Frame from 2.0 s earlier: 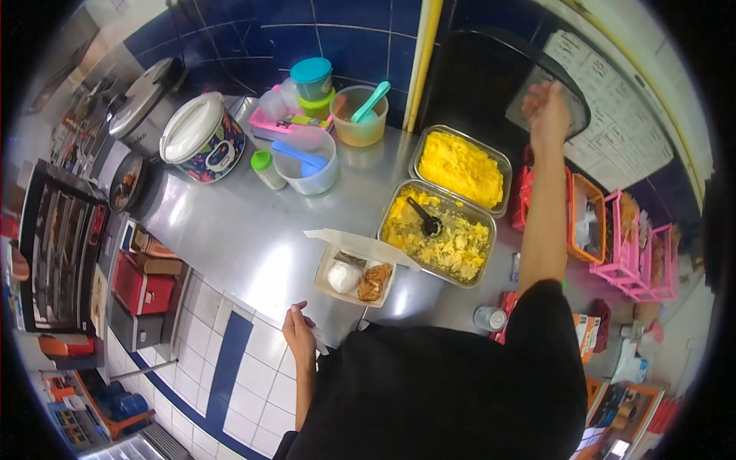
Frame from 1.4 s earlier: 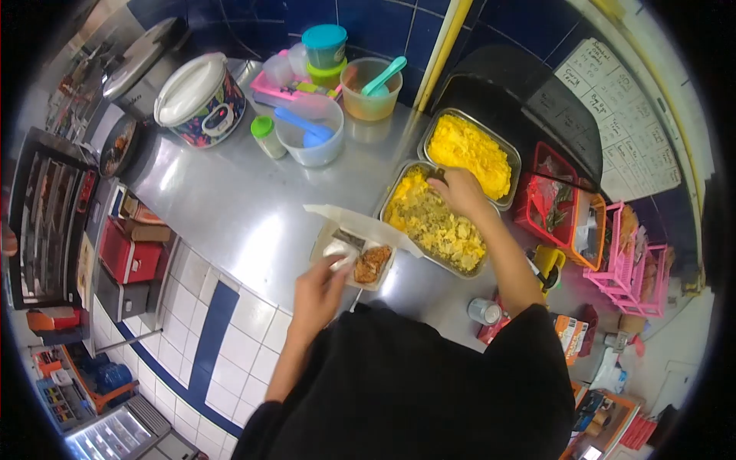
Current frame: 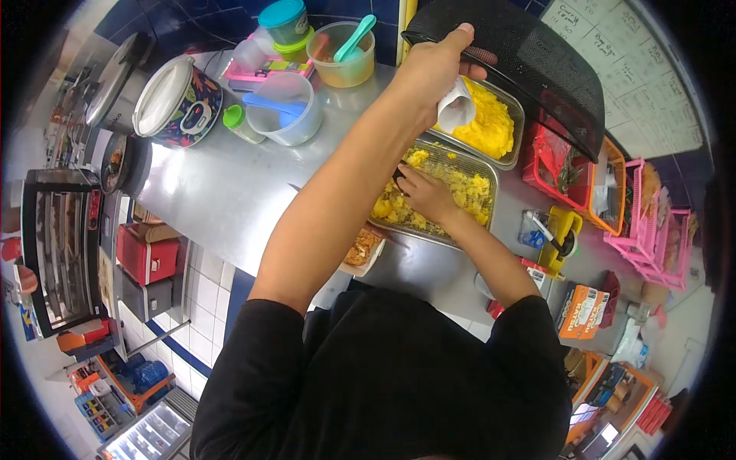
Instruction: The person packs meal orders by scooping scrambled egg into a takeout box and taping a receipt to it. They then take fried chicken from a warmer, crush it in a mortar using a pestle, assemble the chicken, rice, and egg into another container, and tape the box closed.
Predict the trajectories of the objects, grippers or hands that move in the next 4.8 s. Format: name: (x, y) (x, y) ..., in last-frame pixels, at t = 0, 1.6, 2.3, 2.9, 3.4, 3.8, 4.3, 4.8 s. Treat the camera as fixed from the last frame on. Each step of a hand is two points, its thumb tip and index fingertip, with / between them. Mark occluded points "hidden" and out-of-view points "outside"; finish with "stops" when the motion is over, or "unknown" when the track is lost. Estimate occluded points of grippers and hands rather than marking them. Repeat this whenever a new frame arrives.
black mesh food cover: (520, 67) (531, 50) (516, 49) stops
black serving spoon: (400, 174) (439, 195) (420, 204) (385, 219) (438, 213) (461, 214) (304, 270) (280, 268)
red takeout box with white interior: (362, 250) (362, 250) (362, 250) (344, 244) (345, 242) (342, 245) (334, 240) (334, 240)
white paper receipt: (455, 107) outside hidden hidden hidden hidden hidden hidden
left hand: (468, 28)/(488, 62) outside (310, 233)/(307, 233) (303, 250)/(313, 245) (303, 251)/(310, 242) (302, 248)/(306, 239) (270, 273)/(273, 266) (256, 272)/(259, 264)
right hand: (405, 190)/(402, 181) (431, 193)/(437, 205) (420, 212)/(422, 208) (403, 221)/(404, 222) (431, 213)/(434, 216) (468, 205)/(464, 208) (326, 258)/(331, 257) (305, 260)/(314, 254)

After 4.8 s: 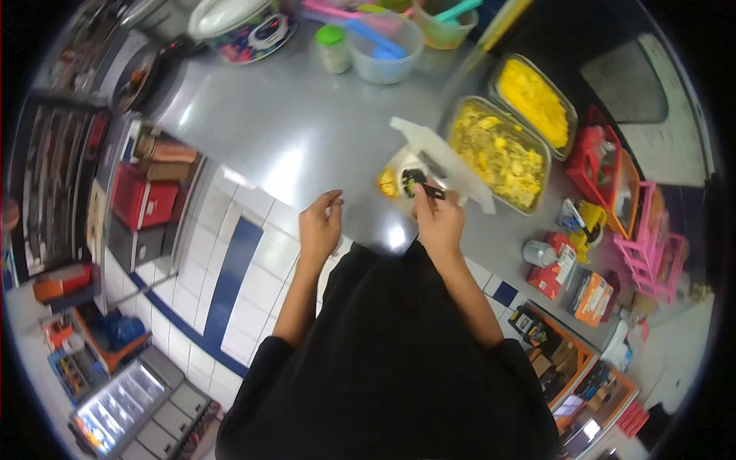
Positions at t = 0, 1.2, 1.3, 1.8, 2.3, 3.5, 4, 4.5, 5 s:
black serving spoon: (421, 184) (545, 181) (539, 193) (415, 179) (524, 186) stops
red takeout box with white interior: (423, 175) (423, 175) (423, 175) (423, 175) (423, 175) (381, 169) stops
white paper receipt: hidden hidden hidden (340, 253) (355, 223) (350, 203) stops
left hand: (338, 200)/(340, 193) (367, 210)/(366, 203) (365, 209)/(364, 203) (341, 214)/(341, 208) (357, 205)/(354, 191) (347, 202)/(335, 194) (350, 211)/(331, 206) (288, 185)/(276, 178) (259, 164)/(218, 147)
right hand: (420, 189)/(425, 185) (559, 181)/(551, 186) (554, 193)/(545, 196) (414, 197)/(421, 192) (553, 205)/(546, 204) (413, 195)/(416, 180) (419, 184)/(418, 180) (453, 192)/(442, 197) (469, 240)/(489, 216)

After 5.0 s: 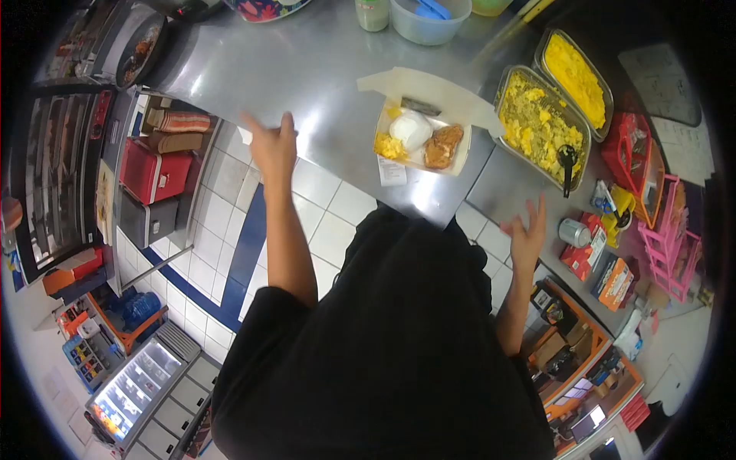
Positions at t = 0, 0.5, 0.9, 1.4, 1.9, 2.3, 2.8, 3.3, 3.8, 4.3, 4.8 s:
red takeout box with white interior: (423, 132) (419, 138) (421, 136) (422, 137) (422, 142) (416, 141) (412, 132) (445, 153) (447, 150) (460, 176) (494, 195)
white paper receipt: (392, 171) (392, 171) (392, 171) (392, 171) (392, 171) (392, 171) (392, 171) (382, 171) (461, 144) (475, 160) (521, 188)
left hand: (293, 125)/(242, 108) (386, 117)/(390, 78) (373, 125)/(373, 116) (363, 120)/(379, 125) (386, 122)/(380, 120) (386, 159)/(411, 114) (377, 154)/(370, 128) (389, 169)/(388, 168) (463, 160)/(459, 169) (466, 161)/(469, 140) (518, 204)/(513, 178)
right hand: (517, 215)/(538, 191) (465, 157)/(477, 124) (460, 153)/(464, 129) (467, 156)/(460, 139) (460, 135)/(458, 136) (445, 168)/(428, 122) (435, 163)/(425, 126) (440, 187)/(458, 155) (448, 201)/(479, 171) (460, 207)/(493, 180) (496, 236)/(528, 204)

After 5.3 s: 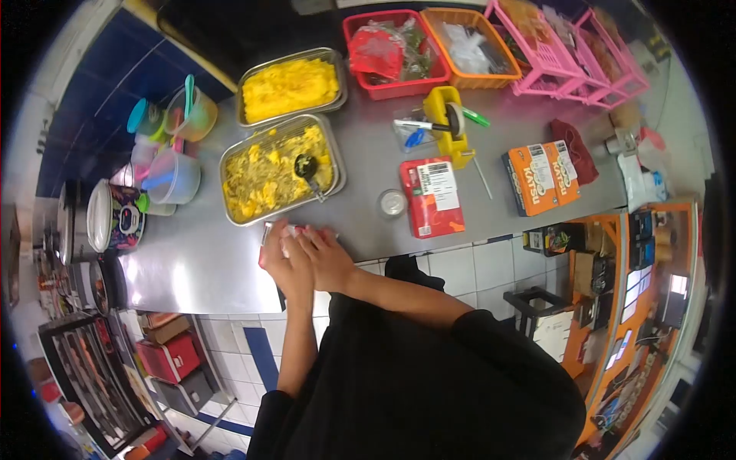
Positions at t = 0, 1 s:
left hand: (292, 232)/(294, 221) (466, 163)/(467, 172)

